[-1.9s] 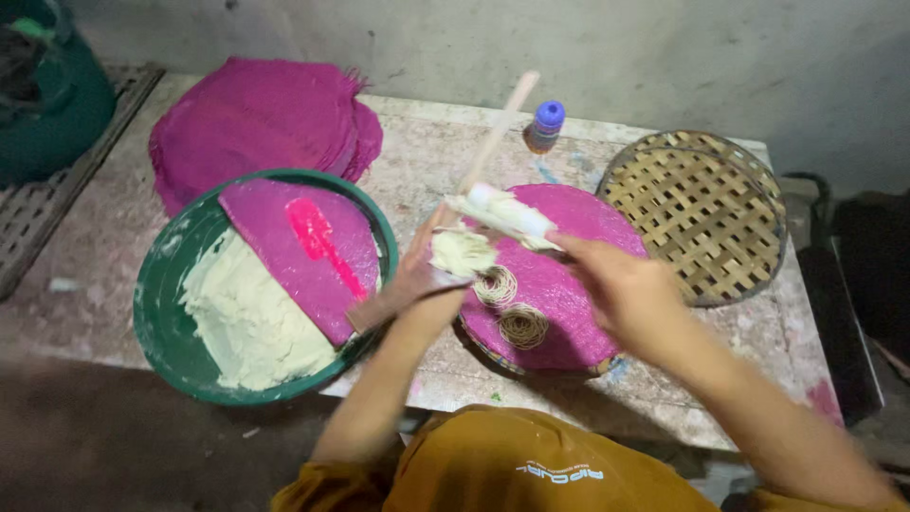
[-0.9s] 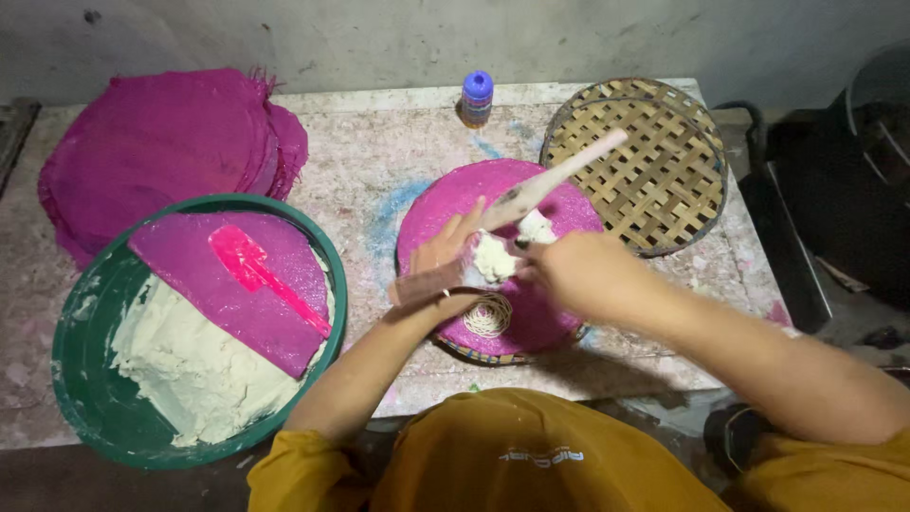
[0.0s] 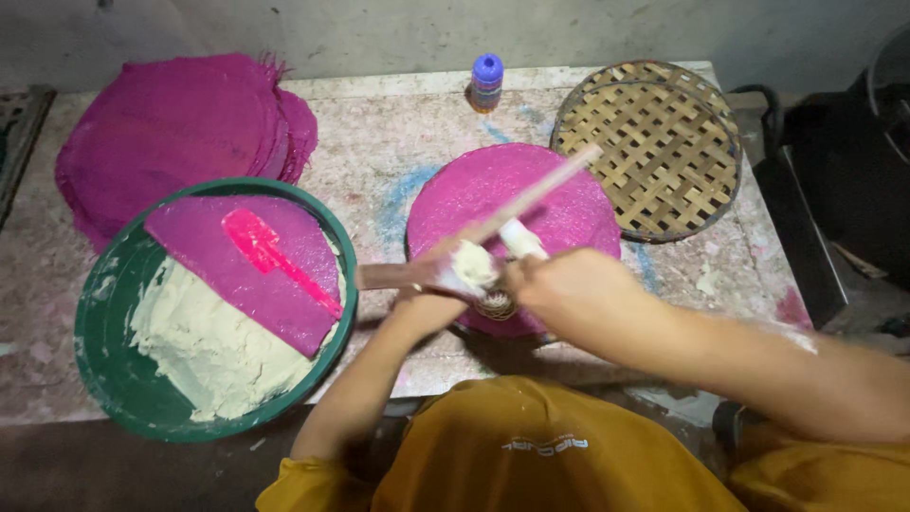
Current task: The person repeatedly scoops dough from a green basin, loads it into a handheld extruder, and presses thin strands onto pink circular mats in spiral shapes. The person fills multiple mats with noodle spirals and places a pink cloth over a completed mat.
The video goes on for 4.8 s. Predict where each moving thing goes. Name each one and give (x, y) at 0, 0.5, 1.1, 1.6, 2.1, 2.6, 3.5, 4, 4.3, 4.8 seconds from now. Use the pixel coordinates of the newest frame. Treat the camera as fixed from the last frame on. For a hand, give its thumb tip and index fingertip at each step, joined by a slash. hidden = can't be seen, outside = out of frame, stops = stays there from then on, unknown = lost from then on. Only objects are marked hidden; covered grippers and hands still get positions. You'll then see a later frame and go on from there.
wooden handheld dough extruder: (469, 265) (408, 227) (177, 236) (462, 294) (524, 359) (564, 288) (613, 268) (620, 257) (666, 252) (567, 267)
flat wooden spatula: (503, 270) (476, 271) (383, 286) (255, 332) stops
left hand: (477, 264)/(477, 230) (435, 228)/(370, 170) (247, 254)/(231, 239) (466, 341)/(477, 304) (531, 362)/(534, 331) (523, 309)/(534, 244) (453, 327)/(436, 308) (447, 296)/(447, 283) (454, 306)/(451, 294) (414, 279)/(385, 246)
right hand: (529, 285)/(522, 268) (504, 292)/(488, 263) (416, 320)/(388, 278) (539, 224)/(518, 148) (561, 387)/(548, 357) (613, 368)/(567, 309) (613, 348)/(608, 319) (651, 331)/(606, 286) (686, 330)/(639, 282) (627, 307)/(566, 302)

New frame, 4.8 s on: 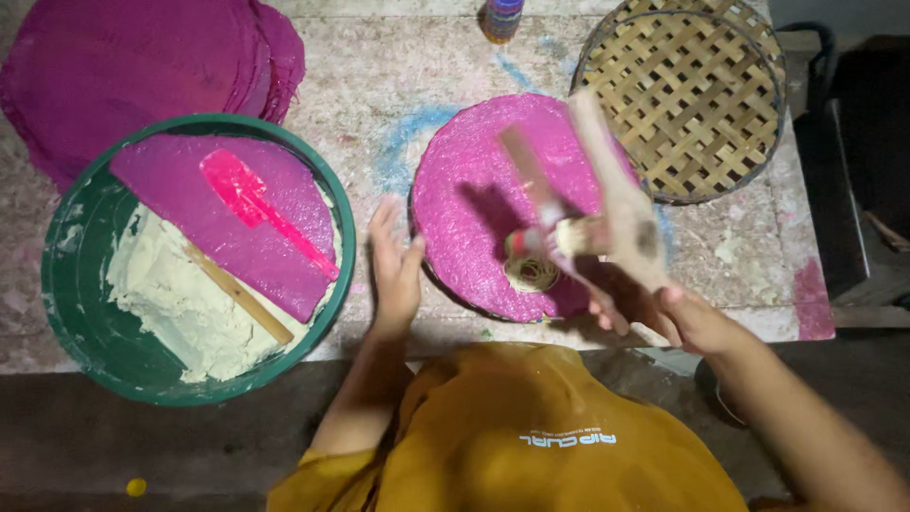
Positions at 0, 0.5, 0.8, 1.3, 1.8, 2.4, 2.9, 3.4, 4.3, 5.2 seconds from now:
wooden handheld dough extruder: (597, 235) (555, 234) (512, 203) (497, 198) (510, 189) (532, 167) (503, 156) (484, 140) (485, 125) (548, 175)
left hand: (420, 240)/(387, 200) (432, 180)/(455, 144) (388, 147)/(400, 130) (378, 139)/(391, 131) (389, 122)/(423, 109) (460, 253)/(437, 203) (357, 103)/(385, 85) (357, 92)/(378, 93) (418, 123)/(459, 144) (423, 99)/(455, 120)
right hand: (667, 286)/(590, 272) (628, 232)/(591, 264) (559, 216)/(550, 263) (545, 215)/(549, 255) (557, 203)/(551, 244) (576, 188)/(561, 219) (552, 158)/(544, 209) (524, 150)/(541, 184) (514, 133)/(515, 160) (593, 189)/(589, 212)

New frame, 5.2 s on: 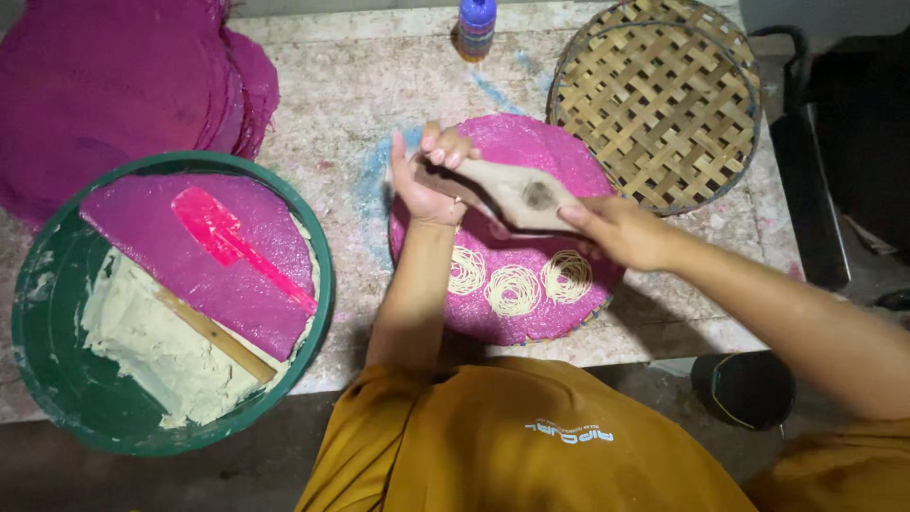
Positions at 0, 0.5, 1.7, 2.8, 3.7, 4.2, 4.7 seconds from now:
wooden handheld dough extruder: (523, 198) (518, 192) (598, 173) (613, 190) (668, 150) (589, 374) (502, 342)
left hand: (392, 129)/(425, 148) (394, 117)/(424, 139) (497, 194)/(484, 155) (507, 108)/(532, 131) (566, 214)/(566, 155) (594, 383)/(604, 373) (434, 305)/(446, 290)
right hand: (569, 210)/(569, 230) (560, 207)/(564, 231) (638, 192)/(624, 230) (654, 201)/(664, 241) (698, 174)/(689, 206) (673, 402)/(710, 307) (670, 470)/(679, 434)

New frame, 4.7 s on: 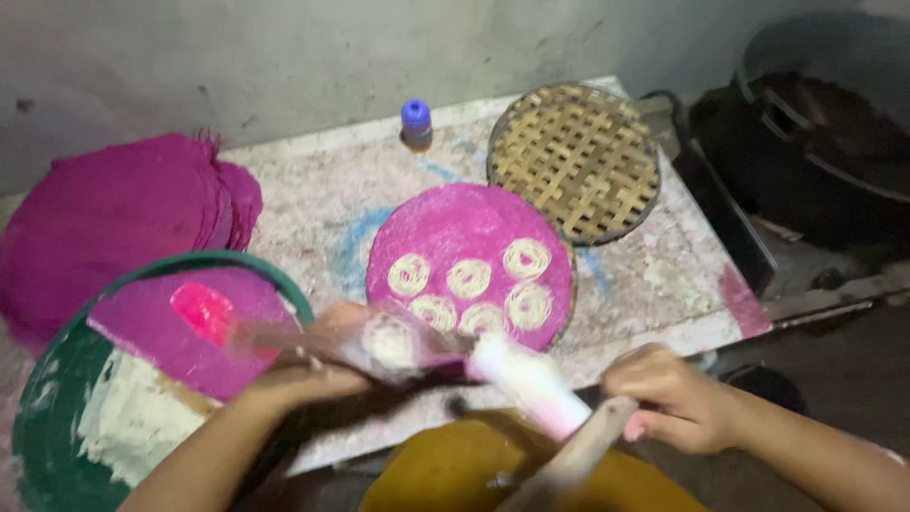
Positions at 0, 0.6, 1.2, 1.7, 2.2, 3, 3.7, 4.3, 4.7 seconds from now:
wooden handheld dough extruder: (462, 363) (530, 289) (538, 292) (330, 352) (93, 397) (58, 357) (112, 312) (295, 307) (408, 319)
flat wooden spatula: (185, 395) (185, 395) (185, 395) (185, 395) (185, 395) (177, 410) (247, 430) (366, 328) (393, 350)
left hand: (401, 345)/(412, 334) (533, 334)/(539, 320) (555, 324)/(545, 301) (358, 376)/(358, 374) (150, 422)/(138, 398) (120, 366)/(112, 354) (158, 321)/(129, 307) (332, 314)/(314, 267) (408, 354)/(413, 319)
right hand: (616, 436)/(627, 412) (696, 260)/(728, 224) (751, 314)/(762, 315) (625, 364)/(620, 366) (287, 398)/(278, 375) (249, 394)/(229, 378) (302, 442)/(253, 443) (444, 330)/(416, 312) (436, 360)/(426, 345)

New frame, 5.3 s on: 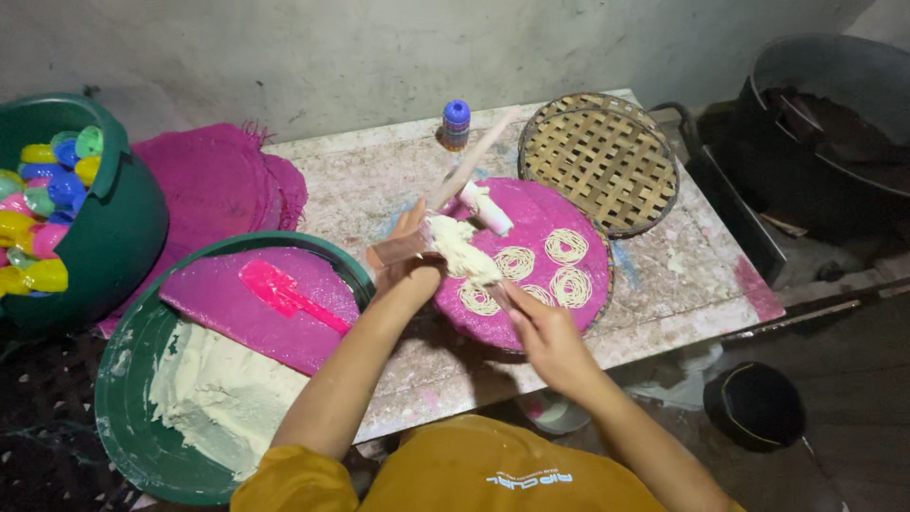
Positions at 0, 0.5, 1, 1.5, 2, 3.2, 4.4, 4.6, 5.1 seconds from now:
wooden handheld dough extruder: (444, 228) (457, 229) (472, 301) (444, 280) (391, 256) (375, 310) (667, 257) (669, 252) (635, 236)
flat wooden spatula: (491, 284) (503, 286) (493, 326) (456, 302) (387, 240) (257, 445) stops
round woven tray lined with pink mat: (520, 263) (520, 263) (520, 263) (520, 263) (520, 263) (520, 263) (500, 272) stops
left hand: (448, 217)/(426, 185) (468, 224)/(430, 176) (469, 335)/(471, 305) (453, 296)/(457, 260) (406, 283)/(381, 238) (373, 365)/(381, 335) (400, 251)/(414, 249) (407, 266)/(421, 255) (419, 327)/(417, 314)
right hand: (512, 318)/(503, 285) (531, 314)/(524, 289) (527, 336)/(519, 319) (487, 306)/(488, 296) (452, 279)/(427, 248) (425, 236)/(369, 191) (666, 338)/(635, 286) (669, 332)/(641, 287) (634, 306)/(609, 269)

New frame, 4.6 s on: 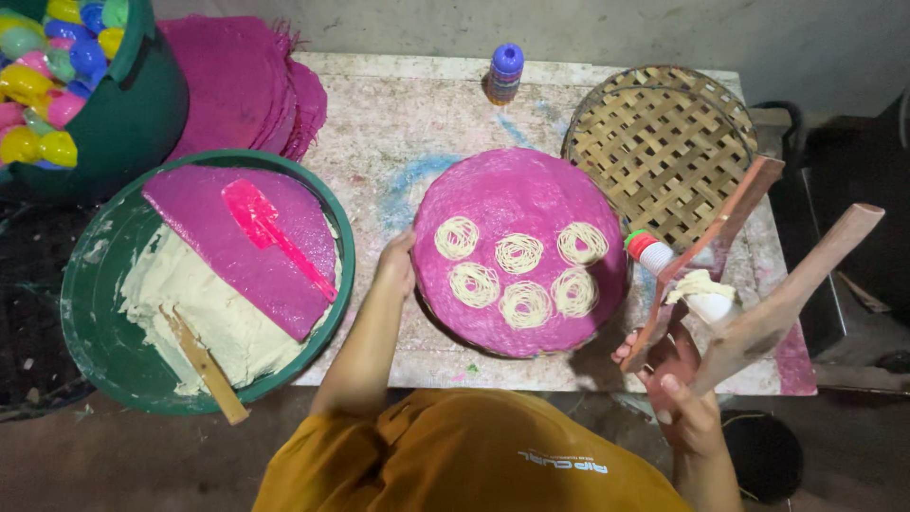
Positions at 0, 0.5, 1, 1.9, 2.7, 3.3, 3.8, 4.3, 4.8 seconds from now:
wooden handheld dough extruder: (704, 292) (669, 262) (624, 267) (538, 282) (491, 257) (505, 249) (545, 232) (526, 217) (513, 205)
left hand: (416, 221)/(435, 212) (415, 284)/(419, 271) (440, 329)/(437, 311) (419, 228)/(436, 201) (392, 192)/(403, 187) (423, 196)/(458, 204) (439, 279)/(431, 238) (417, 144)/(438, 149) (412, 132)/(431, 140)
right hand: (666, 381)/(657, 319) (636, 341)/(627, 288) (604, 346)/(597, 295) (597, 289)/(575, 336) (535, 281)/(543, 332) (547, 271)/(546, 309) (585, 256)/(563, 283) (573, 229)/(560, 276) (556, 223)/(559, 267)

